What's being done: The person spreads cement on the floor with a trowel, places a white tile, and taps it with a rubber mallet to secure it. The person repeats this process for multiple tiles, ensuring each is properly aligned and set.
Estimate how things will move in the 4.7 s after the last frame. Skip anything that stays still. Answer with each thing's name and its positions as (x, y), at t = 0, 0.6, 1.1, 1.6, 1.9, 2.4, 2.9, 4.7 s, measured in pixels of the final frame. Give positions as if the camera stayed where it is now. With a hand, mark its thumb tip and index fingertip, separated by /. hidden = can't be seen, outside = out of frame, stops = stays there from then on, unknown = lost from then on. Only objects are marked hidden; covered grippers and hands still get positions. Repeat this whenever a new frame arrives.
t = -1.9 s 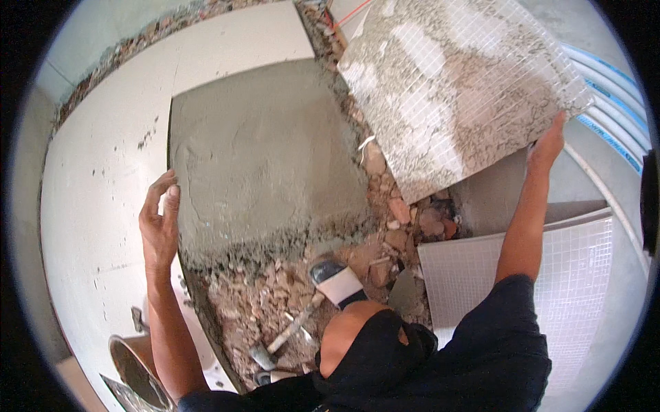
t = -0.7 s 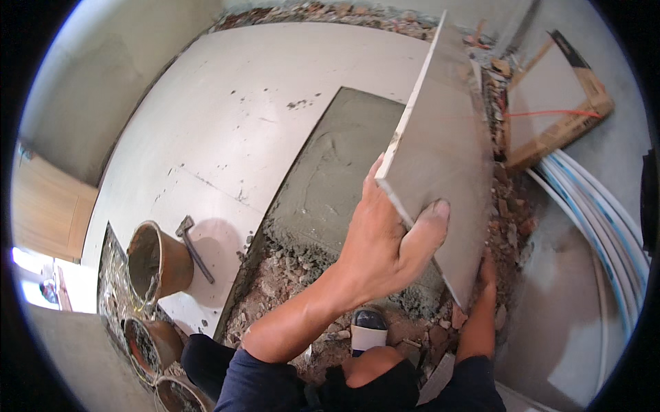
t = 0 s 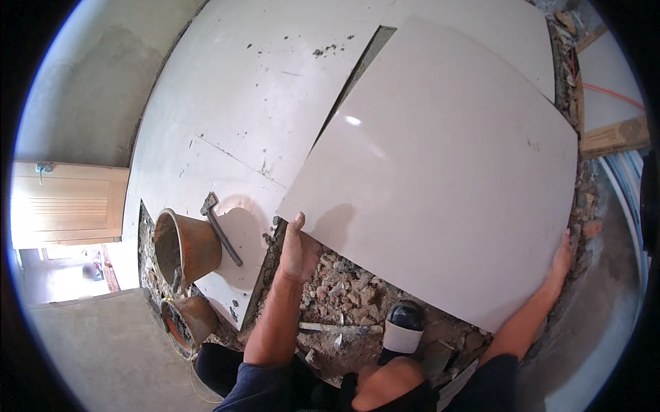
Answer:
large white floor tile: (438, 170) (443, 166) (435, 166) (433, 162) (434, 162) (436, 159) (425, 150) (440, 133)
rubber mallet with wooden handle: (320, 328) (320, 328) (320, 328) (320, 328) (320, 328) (320, 328) (320, 328) (463, 233)
left hand: (298, 211)/(315, 201) (292, 200)/(316, 196) (285, 185)/(311, 183) (280, 181)/(308, 178) (287, 185)/(306, 192) (309, 194)/(300, 193) (344, 172)/(310, 158) (384, 175)/(358, 150)
right hand: (568, 228)/(560, 234) (567, 204)/(564, 210) (557, 198)/(554, 204) (554, 198)/(551, 203) (550, 199)/(549, 207) (549, 196)/(549, 206) (555, 175)/(572, 174) (468, 294)/(472, 288)

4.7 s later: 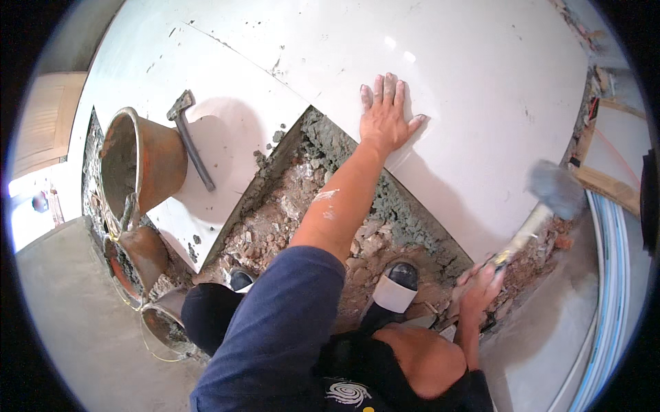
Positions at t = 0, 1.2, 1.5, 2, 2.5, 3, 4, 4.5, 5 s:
large white floor tile: (469, 98) (465, 95) (463, 115) stops
rubber mallet with wooden handle: (538, 216) (486, 106) (493, 117) (545, 79) (534, 59) (527, 69) (589, 199) (560, 166) (569, 155)
left hand: (423, 117)/(401, 80) (411, 92)/(363, 62) (409, 93)/(363, 62) unknown
right hand: (480, 263)/(479, 257) (467, 173)/(472, 179) (472, 184)/(474, 188) (520, 138)/(520, 146) (509, 106)/(511, 118) (498, 116)/(498, 129) (544, 223)/(539, 222) (524, 199)/(525, 206) (537, 186)/(535, 197)

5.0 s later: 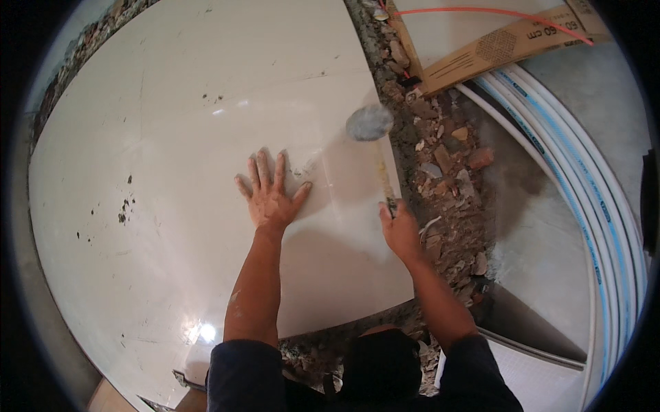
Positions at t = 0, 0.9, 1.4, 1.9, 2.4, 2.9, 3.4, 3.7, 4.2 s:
rubber mallet with wooden handle: (378, 152) (348, 108) (372, 165) (483, 222) (395, 281) (368, 259) (292, 232) (277, 221) (295, 283)
right hand: (385, 207)/(397, 207) (346, 170)/(361, 174) (367, 222)/(380, 222) (448, 270)/(446, 258) (361, 311)/(372, 306) (352, 299)/(366, 290) (310, 274)/(324, 268) (287, 271)/(306, 268) (285, 315)/(299, 312)

